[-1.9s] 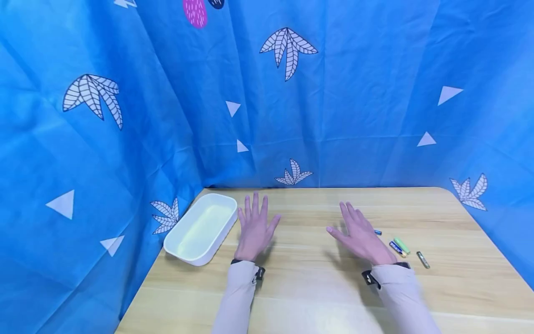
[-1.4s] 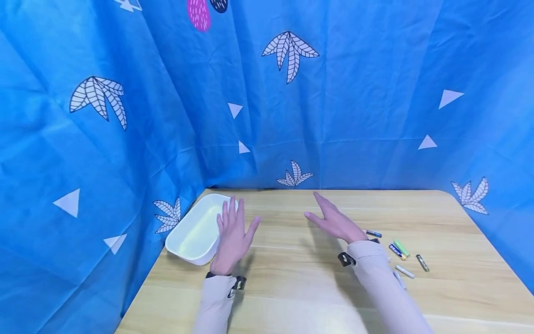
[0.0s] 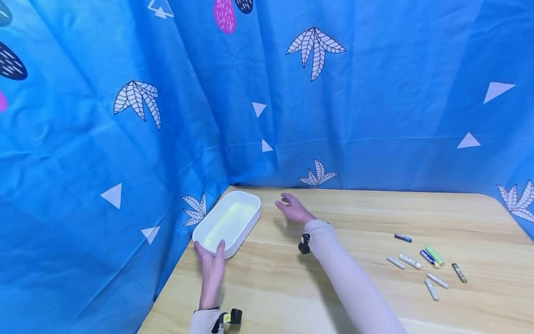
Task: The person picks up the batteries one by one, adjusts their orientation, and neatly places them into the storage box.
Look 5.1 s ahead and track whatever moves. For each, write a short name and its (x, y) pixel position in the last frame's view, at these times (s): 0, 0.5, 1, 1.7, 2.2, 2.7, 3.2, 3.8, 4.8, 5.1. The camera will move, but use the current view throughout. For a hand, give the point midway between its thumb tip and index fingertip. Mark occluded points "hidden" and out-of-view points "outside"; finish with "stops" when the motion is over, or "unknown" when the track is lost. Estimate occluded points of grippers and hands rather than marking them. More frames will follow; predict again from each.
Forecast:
white plastic storage box: (227, 224) (227, 223) (227, 222) (229, 222) (232, 221) (240, 218) (249, 216) (260, 213) (286, 211) (293, 212)
left hand: (201, 241) (198, 245) (203, 242) (205, 244) (208, 240) (216, 236) (223, 232) (231, 227) (251, 221) (258, 219)
right hand: (275, 198) (261, 199) (254, 202) (254, 202) (259, 203) (266, 201) (275, 201) (289, 203) (312, 211) (319, 212)

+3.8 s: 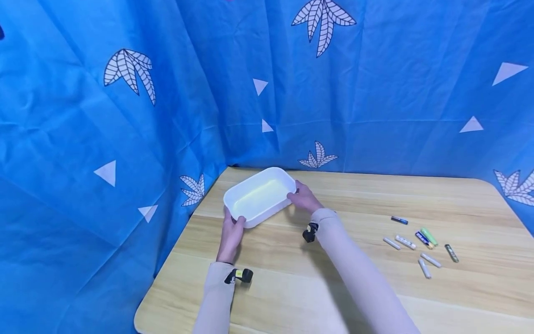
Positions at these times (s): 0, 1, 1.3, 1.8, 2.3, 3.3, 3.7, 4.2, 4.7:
white plastic storage box: (259, 197) (286, 195) (293, 196) (305, 196) (320, 200) (329, 201) stops
left hand: (231, 210) (251, 205) (257, 202) (267, 201) (280, 199) (295, 200) stops
right hand: (289, 187) (313, 194) (319, 196) (335, 198) (350, 203) (357, 205) stops

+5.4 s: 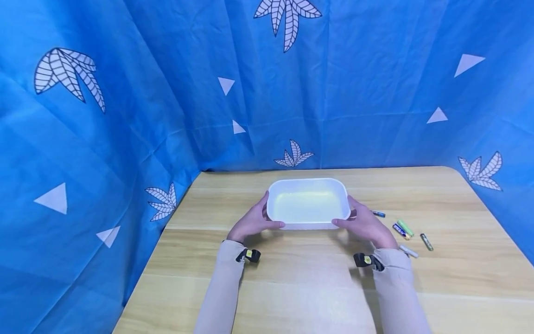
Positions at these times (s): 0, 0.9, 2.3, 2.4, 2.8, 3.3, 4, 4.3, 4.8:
right hand: (335, 207) (338, 214) (381, 204) (379, 208) (375, 223) (381, 232) (382, 238) (385, 235) (379, 241)

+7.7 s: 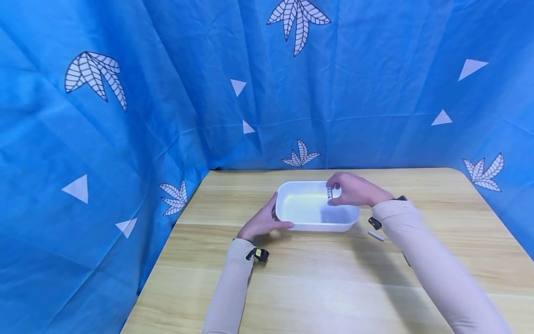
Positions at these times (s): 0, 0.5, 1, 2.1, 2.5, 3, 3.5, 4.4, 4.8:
white battery with dark print: (330, 194) (314, 194) (305, 194) hidden hidden hidden hidden hidden hidden
right hand: (324, 196) (309, 196) (299, 197) (288, 209) (286, 210) (284, 211) (284, 213) (283, 211) (283, 207)

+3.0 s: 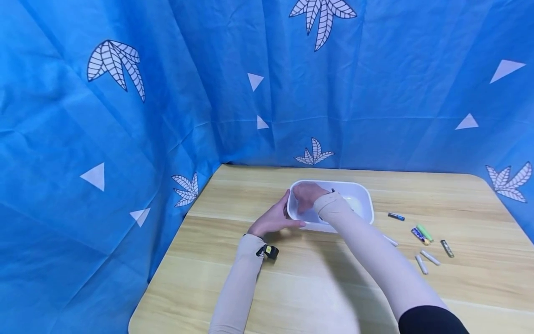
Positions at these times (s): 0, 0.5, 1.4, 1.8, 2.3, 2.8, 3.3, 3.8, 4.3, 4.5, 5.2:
right hand: (296, 209) (295, 210) (294, 208) (295, 204) (305, 189) (332, 187) (372, 189) (396, 200) (409, 213) (412, 219) (423, 233)

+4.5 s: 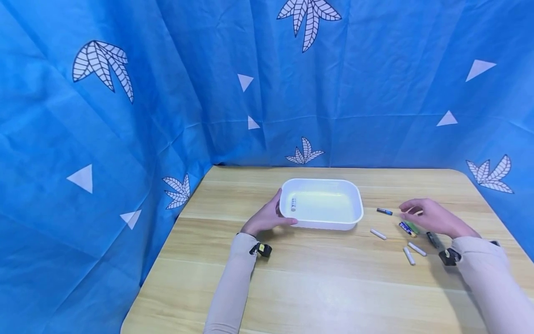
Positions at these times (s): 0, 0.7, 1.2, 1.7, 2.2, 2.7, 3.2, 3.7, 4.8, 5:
green battery: (413, 226) (413, 226) (413, 224) (411, 224) (412, 223) (412, 222) (412, 223) (412, 220) (382, 201) (374, 199)
right hand: (397, 213) (408, 227) (410, 226) (408, 227) (408, 226) (407, 226) (406, 227) (406, 225) (378, 204) (370, 200)

